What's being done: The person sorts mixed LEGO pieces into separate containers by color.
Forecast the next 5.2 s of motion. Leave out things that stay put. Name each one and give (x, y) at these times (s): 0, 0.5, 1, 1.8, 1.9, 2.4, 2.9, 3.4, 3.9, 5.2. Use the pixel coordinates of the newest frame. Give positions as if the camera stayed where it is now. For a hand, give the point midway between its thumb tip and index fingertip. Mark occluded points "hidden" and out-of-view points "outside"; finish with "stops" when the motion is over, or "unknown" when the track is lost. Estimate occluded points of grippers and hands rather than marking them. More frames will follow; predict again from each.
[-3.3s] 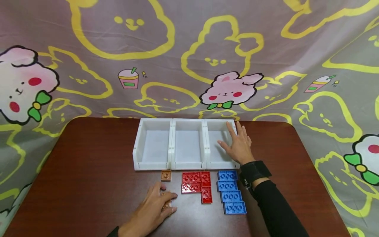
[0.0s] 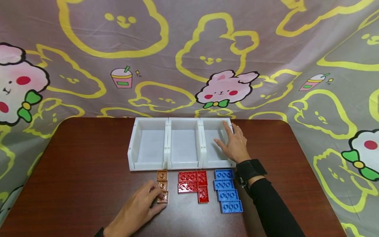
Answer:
brown square LEGO brick: (162, 175) (161, 175) (154, 163) (158, 156) (157, 157) stops
brown square LEGO brick: (162, 186) (162, 186) (162, 186) (162, 186) (162, 186) (163, 184) (149, 143) (157, 149) (161, 150) (160, 151)
brown square LEGO brick: (163, 197) (163, 199) (163, 199) (163, 199) (163, 199) (163, 199) (163, 199) (163, 199) (163, 199) (152, 147)
left hand: (162, 199) (169, 183) (161, 168) (159, 158) (158, 160) (170, 191) (153, 147) (153, 145) (157, 144) (153, 147)

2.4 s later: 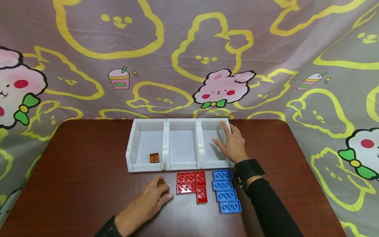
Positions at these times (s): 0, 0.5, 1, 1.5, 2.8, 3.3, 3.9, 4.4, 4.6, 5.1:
brown square LEGO brick: (161, 184) (146, 143) (155, 150) (159, 151) stops
brown square LEGO brick: (161, 200) (161, 200) (161, 200) (161, 200) (150, 148) (154, 141) (158, 143) stops
left hand: (168, 192) (151, 147) (152, 146) (155, 145) (151, 148) (150, 140) (152, 138) (143, 124) stops

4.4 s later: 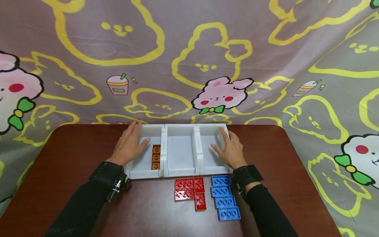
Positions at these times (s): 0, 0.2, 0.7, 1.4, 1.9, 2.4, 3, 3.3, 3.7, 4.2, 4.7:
long red LEGO brick: (184, 195) (184, 195) (184, 195) (179, 204) (180, 184) (174, 160) (173, 162) (175, 163) stops
long red LEGO brick: (184, 184) (184, 184) (184, 184) (184, 184) (184, 184) (184, 184) (184, 184) (184, 184) (184, 184) (184, 184) (179, 192)
right hand: (213, 136) (214, 136) (186, 180) (174, 205) (172, 185) (170, 162) (168, 163) (174, 165) (176, 164) (173, 168) (176, 193)

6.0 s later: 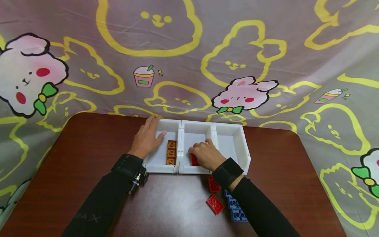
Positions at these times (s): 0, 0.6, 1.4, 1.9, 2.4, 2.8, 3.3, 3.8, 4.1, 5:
short red LEGO brick: (214, 184) (212, 181) (196, 167) (191, 151) (187, 154) (186, 155) (188, 158) stops
short red LEGO brick: (215, 204) (215, 204) (215, 204) (215, 204) (215, 204) (215, 204) (215, 204) (215, 204) (215, 204) (209, 198)
right hand: (190, 154) (208, 182) (191, 168) (186, 150) (186, 150) (184, 148) (182, 152) (183, 155) (186, 163) (200, 195)

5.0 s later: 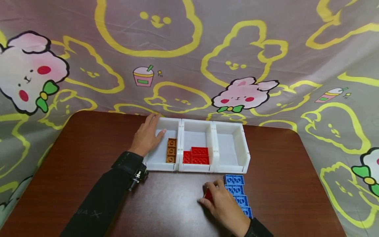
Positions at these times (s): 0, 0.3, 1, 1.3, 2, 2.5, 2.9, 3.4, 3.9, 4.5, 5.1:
short red LEGO brick: (208, 196) (201, 191) (188, 138) (188, 144) stops
blue LEGO brick: (234, 180) (234, 180) (234, 180) (234, 180) (234, 180) (236, 181) (233, 178) (225, 157) (223, 162) stops
blue LEGO brick: (235, 190) (235, 190) (235, 190) (235, 190) (235, 190) (235, 190) (235, 190) (235, 190) (235, 190) (232, 192) (229, 152)
right hand: (199, 193) (193, 190) (183, 138) (182, 142) (208, 151) (231, 177) (227, 171) (218, 157) (220, 157) (225, 187) (222, 151)

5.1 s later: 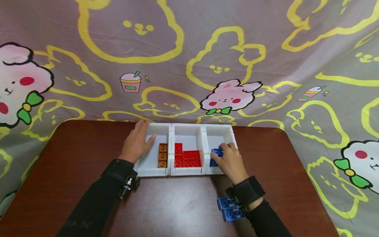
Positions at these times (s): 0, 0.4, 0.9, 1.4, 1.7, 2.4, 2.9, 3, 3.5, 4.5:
blue LEGO brick: (227, 203) (227, 203) (227, 203) (225, 202) (223, 200) (217, 145) (212, 144) (212, 145) (214, 147) (214, 147)
blue LEGO brick: (234, 214) (234, 214) (234, 214) (234, 214) (234, 214) (234, 214) (234, 214) (234, 214) (234, 214) (223, 192)
right hand: (213, 152) (209, 152) (212, 152) (219, 198) (216, 199) (211, 144) (207, 144) (207, 144) (213, 151) (217, 187)

